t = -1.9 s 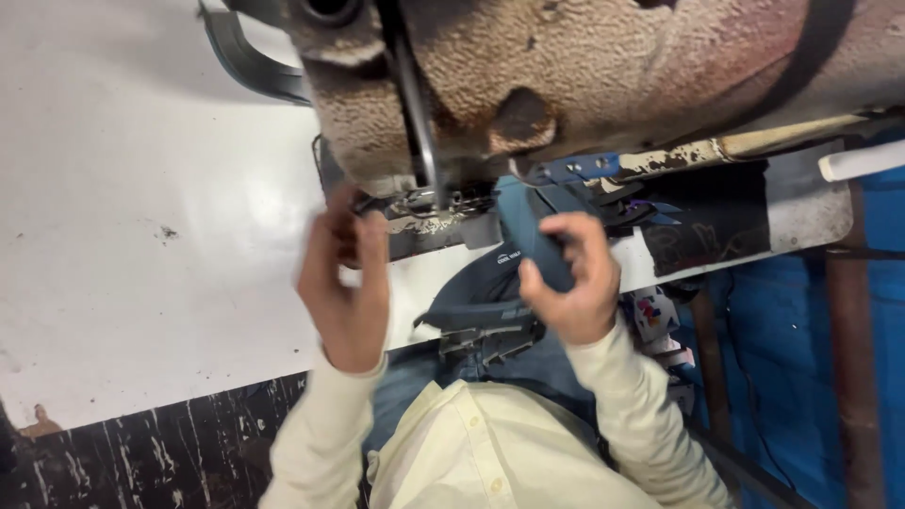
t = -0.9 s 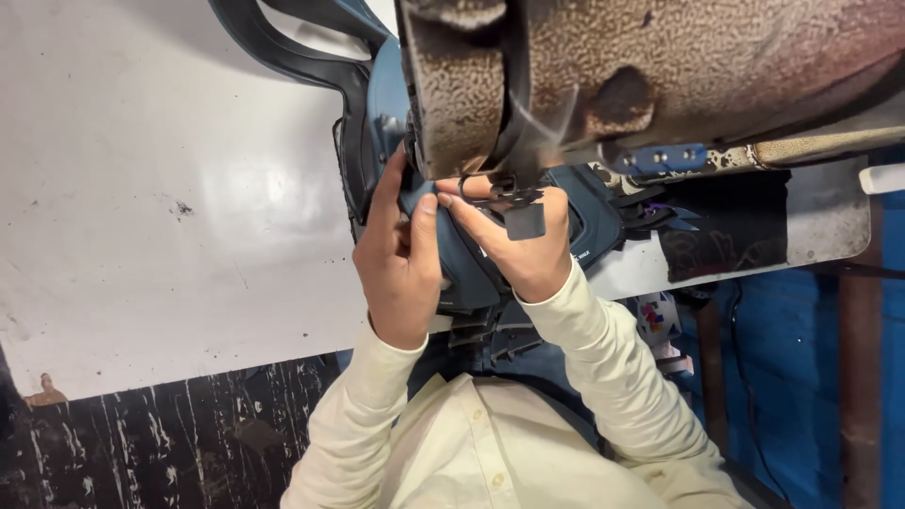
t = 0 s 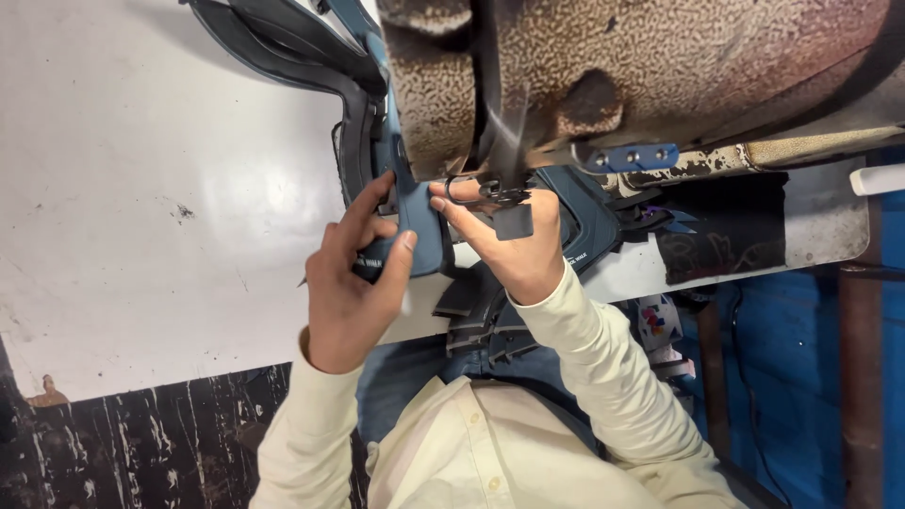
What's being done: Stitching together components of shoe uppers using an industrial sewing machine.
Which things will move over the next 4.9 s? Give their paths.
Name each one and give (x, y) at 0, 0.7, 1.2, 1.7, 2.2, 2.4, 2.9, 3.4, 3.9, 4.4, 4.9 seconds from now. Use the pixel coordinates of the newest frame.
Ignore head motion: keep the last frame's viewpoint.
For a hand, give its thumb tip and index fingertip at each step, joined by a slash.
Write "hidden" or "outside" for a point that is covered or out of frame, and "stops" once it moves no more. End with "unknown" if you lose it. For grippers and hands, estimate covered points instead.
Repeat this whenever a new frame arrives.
blue curved shoe upper piece: (419, 229) (387, 140) (315, 99) (307, 91) (293, 77) (304, 97) (345, 97) (303, 151) (348, 163) (411, 196) (387, 200)
left hand: (405, 240)/(382, 180) (392, 153)/(377, 102) (412, 184)/(409, 149) (410, 180)/(409, 157) (408, 159)/(400, 114) (412, 173)/(410, 141) (410, 190)/(418, 136) (420, 183)/(408, 181) (410, 197)/(396, 167) (445, 284)/(396, 227) (408, 225)/(377, 167)
right hand: (445, 208)/(446, 189) (444, 200)/(446, 188) (612, 189)/(619, 184) (884, 247)/(882, 212) (891, 214)/(879, 193) (873, 204)/(888, 180) (871, 216)/(878, 199) (604, 245)/(613, 214) (443, 212)/(440, 187) (445, 209)/(444, 189) (456, 211)/(448, 187)

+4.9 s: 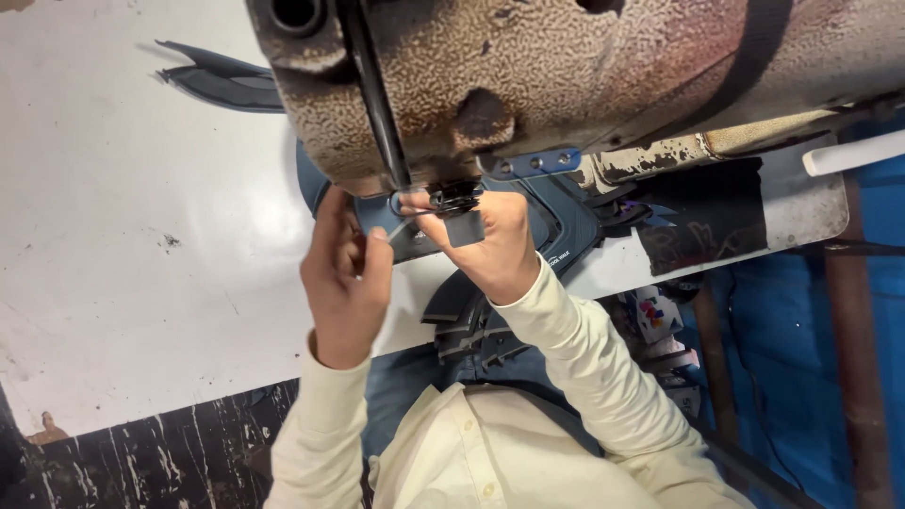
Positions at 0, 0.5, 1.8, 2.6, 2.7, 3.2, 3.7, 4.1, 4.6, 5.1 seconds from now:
blue curved shoe upper piece: (368, 212) (341, 160) stops
blue curved shoe upper piece: hidden hidden (451, 277) (435, 331) (416, 373) (415, 353) (467, 318) (468, 303) (468, 302) (451, 289)
stack of blue shoe upper pieces: (563, 233) (511, 263) (503, 285) (496, 239) (503, 249) (578, 236) stops
left hand: (378, 233)/(344, 179) (429, 267)/(414, 240) (456, 316)/(471, 288) (417, 342)/(429, 326) (387, 375)/(399, 357) (396, 344)/(367, 293) (440, 291)/(417, 238) (432, 263)/(406, 216) (435, 255)/(404, 206) (453, 314)/(406, 261)
right hand: (419, 215)/(409, 193) (543, 214)/(559, 170) (486, 262)/(514, 186) (489, 237)/(487, 193) (491, 236)/(488, 193) (469, 292)/(458, 263) (462, 266)/(457, 241) (457, 250)/(452, 228) stops

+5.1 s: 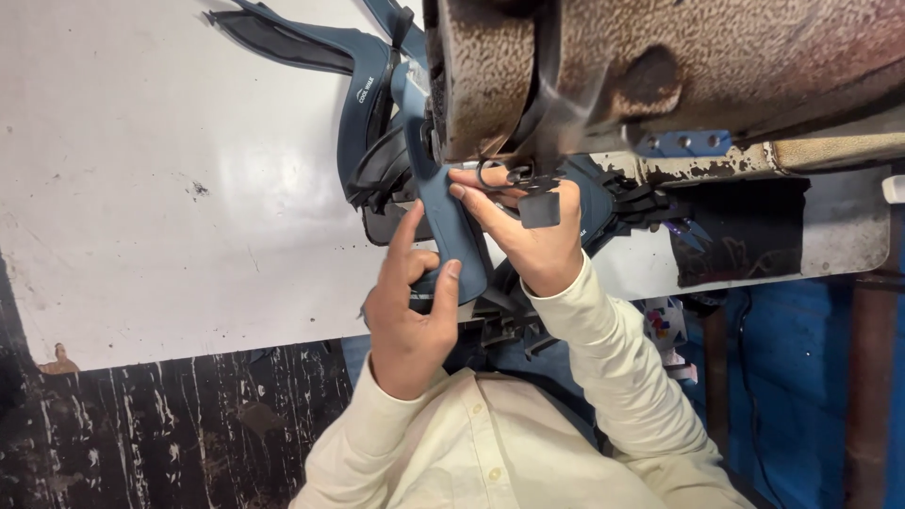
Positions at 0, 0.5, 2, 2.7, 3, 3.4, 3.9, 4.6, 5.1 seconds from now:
blue curved shoe upper piece: (452, 240) (441, 199) (369, 85) (366, 84) (390, 64) (399, 30) (372, 128) (433, 160) (435, 183)
left hand: (452, 267)/(410, 203) (424, 227)/(398, 161) (424, 163)/(421, 133) (428, 159)/(428, 129) (428, 166)/(430, 125) (433, 150)/(442, 111) (435, 182)/(425, 151) (458, 252)/(406, 193) (435, 237)/(395, 178)
right hand: (468, 196)/(467, 175) (463, 191)/(460, 171) (848, 242)/(848, 212) (868, 228)/(890, 201) (871, 247)/(900, 234) (760, 261)/(812, 214) (493, 202)/(487, 185) (465, 192)/(468, 182) (491, 197)/(497, 174)

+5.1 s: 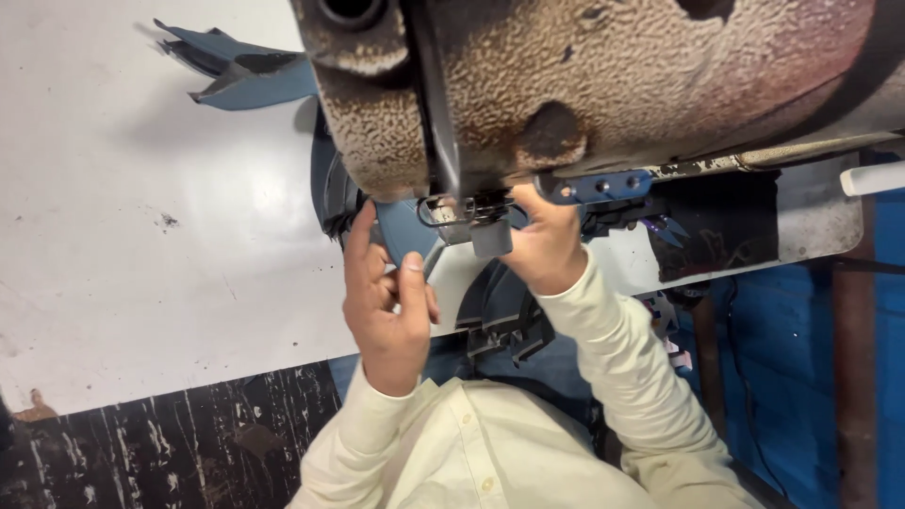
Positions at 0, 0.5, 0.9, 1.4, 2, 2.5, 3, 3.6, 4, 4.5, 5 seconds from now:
blue curved shoe upper piece: (396, 226) (362, 186) (290, 37) stops
blue curved shoe upper piece: hidden (557, 241) (443, 279) (428, 291) (416, 267) (399, 237) (370, 165) (319, 108) (326, 112) (341, 122) (342, 117)
left hand: (413, 262)/(367, 205) (385, 208)/(360, 137) (409, 258)/(376, 208) (402, 236)/(374, 186) (422, 284)/(374, 222) (390, 249)/(362, 185) (382, 185)/(364, 113) (395, 195)/(386, 158) (389, 160)/(386, 130) (401, 207)/(409, 154) (392, 192)/(385, 172)
right hand: (467, 217)/(472, 193) (549, 210)/(567, 183) (461, 308)/(484, 267) (438, 228)/(441, 207) (429, 219)/(426, 202) (429, 219)/(436, 204) (437, 212)/(441, 207) (588, 206)/(600, 179) (872, 232)/(879, 208) (859, 230)/(882, 211) (674, 286)/(679, 234)

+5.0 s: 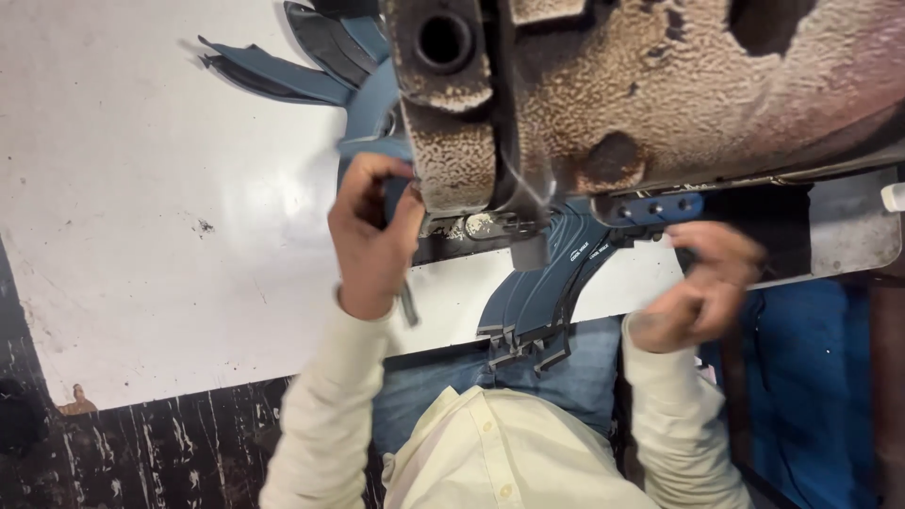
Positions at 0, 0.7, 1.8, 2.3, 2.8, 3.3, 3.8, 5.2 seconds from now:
blue curved shoe upper piece: (375, 120) (419, 208) (419, 209) (379, 136) (379, 136) (379, 136) (379, 136) hidden
blue curved shoe upper piece: hidden hidden (589, 244) (475, 295) (465, 284) (451, 265) (436, 251) (325, 120)
left hand: (416, 193)/(410, 174) (425, 217)/(414, 190) (421, 217)/(400, 156) (441, 282)/(404, 227) (426, 240)/(401, 182) (443, 269)/(392, 209) (425, 271)/(397, 211) (411, 192)/(410, 159)
right hand: (694, 287)/(699, 237) (453, 217)/(450, 195) (581, 200)/(599, 181) (478, 324)/(498, 282) (457, 234)/(452, 209) (448, 220)/(450, 203) (453, 220)/(453, 204) (827, 251)/(870, 226)

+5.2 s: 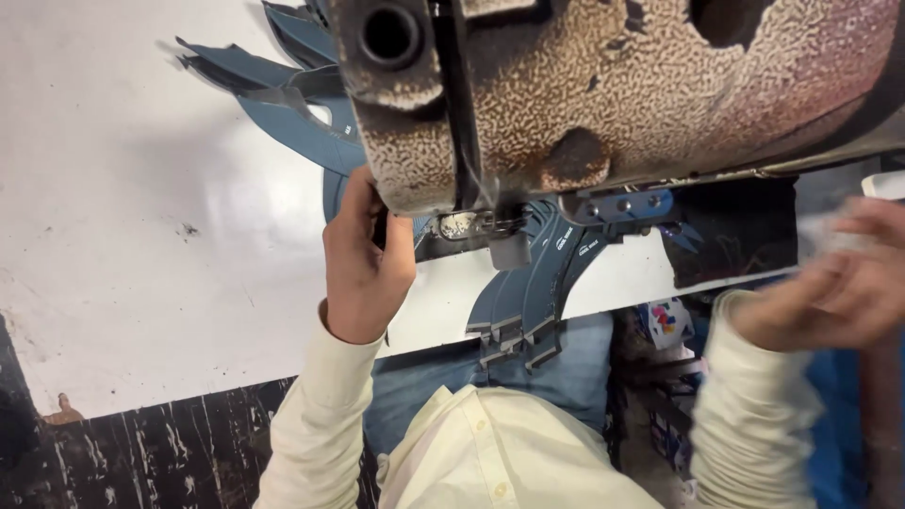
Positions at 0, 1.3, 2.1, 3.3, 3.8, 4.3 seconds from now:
blue curved shoe upper piece: (326, 157) (326, 157) (326, 157) (326, 157) (256, 152) (241, 159)
blue curved shoe upper piece: (314, 130) (319, 144) (341, 183) (391, 221) (377, 198) (377, 198)
stack of blue shoe upper pieces: (537, 280) (537, 280) (537, 280) (537, 280) (519, 300) (531, 286)
left hand: (403, 200)/(400, 167) (409, 197)/(399, 190) (411, 220)/(386, 181) (372, 199)/(370, 170) (334, 154)/(290, 116) (336, 151)/(291, 117)
right hand: (824, 248)/(867, 222) (644, 261)/(651, 233) (444, 231)/(438, 207) (515, 238)/(522, 211) (521, 262)/(551, 210) (550, 244)/(575, 210)

